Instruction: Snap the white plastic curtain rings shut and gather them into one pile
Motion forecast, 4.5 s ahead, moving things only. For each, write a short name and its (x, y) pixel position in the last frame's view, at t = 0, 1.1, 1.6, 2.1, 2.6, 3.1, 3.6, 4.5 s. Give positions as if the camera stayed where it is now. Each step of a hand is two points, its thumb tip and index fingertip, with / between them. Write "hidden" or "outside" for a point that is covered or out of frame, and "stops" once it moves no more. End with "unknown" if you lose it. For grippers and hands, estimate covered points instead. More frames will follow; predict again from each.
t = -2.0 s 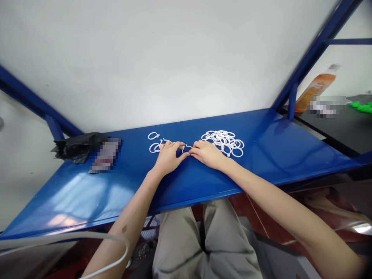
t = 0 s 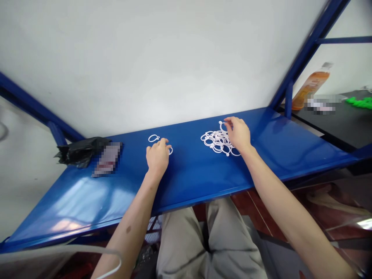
white plastic curtain ring: hidden hidden hidden (182, 151) (185, 147) (186, 145) (188, 145) (187, 149)
left hand: (169, 145)/(169, 143) (161, 141)/(164, 132) (167, 148)/(172, 143) (180, 145)/(179, 138) (187, 155)/(186, 140) (184, 150)/(183, 152) (184, 150)/(186, 146) (183, 144)/(187, 147)
right hand: (227, 122)/(224, 121) (211, 141)/(208, 140) (209, 138)/(208, 138) (186, 153)/(184, 150) (187, 147)/(189, 147) (189, 145)/(189, 142) (190, 145)/(186, 141) (189, 146)/(192, 149)

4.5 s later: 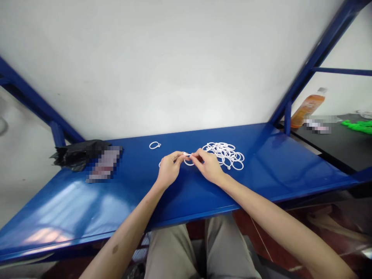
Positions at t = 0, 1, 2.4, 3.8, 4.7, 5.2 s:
white plastic curtain ring: (189, 160) (221, 155) hidden hidden hidden hidden
white plastic curtain ring: hidden (176, 163) (180, 158) (192, 156) (194, 157) (190, 161)
white plastic curtain ring: hidden hidden (176, 167) (192, 167) (177, 162) (177, 162)
left hand: (185, 155)/(188, 157) (174, 160)/(177, 156) (178, 153)/(180, 153) (189, 162)/(190, 164) (182, 157)/(186, 155) (184, 156)/(186, 158)
right hand: (191, 156)/(194, 160) (218, 156)/(216, 156) (219, 162)/(210, 154) (195, 152)/(190, 151) (195, 152)/(195, 153) (189, 158)/(191, 160)

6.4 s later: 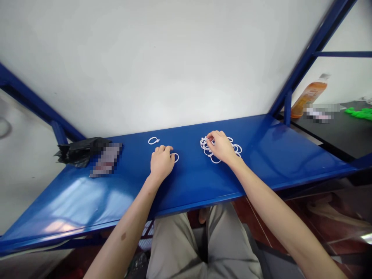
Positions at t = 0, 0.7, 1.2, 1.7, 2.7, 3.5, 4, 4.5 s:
white plastic curtain ring: (174, 157) (184, 155) (187, 152) (186, 155) (208, 139) hidden hidden hidden
white plastic curtain ring: (153, 140) (153, 140) (153, 140) (153, 140) (156, 141) (183, 150) (187, 150) (187, 151)
left hand: (172, 154)/(173, 150) (182, 150)/(183, 150) (186, 150)/(184, 145) (185, 150)/(186, 157) (165, 149)/(163, 144) (184, 153)/(188, 149) (185, 146)/(186, 147) (186, 149)/(189, 149)
right hand: (208, 140)/(206, 140) (198, 146)/(196, 146) (191, 153)/(188, 147) (189, 155)/(188, 157) (209, 137)/(207, 135) (208, 137)/(204, 138) (190, 152)/(189, 145) (192, 150)/(189, 151)

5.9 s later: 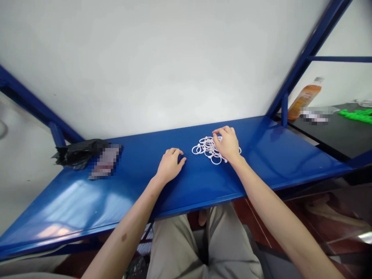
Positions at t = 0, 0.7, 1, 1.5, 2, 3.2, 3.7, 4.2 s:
left hand: (184, 157)/(183, 155) (185, 158)/(184, 156) (185, 158)/(184, 156) (186, 159)/(186, 156) (193, 163)/(192, 155) (192, 164)/(192, 156) (194, 167)/(196, 160) (188, 159)/(188, 156)
right hand: (215, 134)/(213, 134) (203, 143)/(211, 135) (201, 145)/(210, 135) (200, 146)/(207, 136) (201, 146)/(209, 136) (201, 145)/(210, 133) (200, 145)/(210, 133) (212, 136)/(222, 132)

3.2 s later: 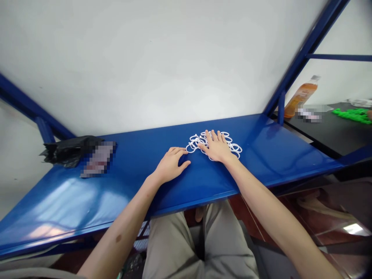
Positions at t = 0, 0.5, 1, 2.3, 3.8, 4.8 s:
white plastic curtain ring: hidden hidden (194, 148) (187, 153) (190, 154) (190, 153)
right hand: (198, 142)/(207, 130) (197, 143)/(207, 131) (209, 134)/(220, 129) (199, 148)/(196, 145) (190, 152)/(192, 153) (192, 146)/(195, 147)

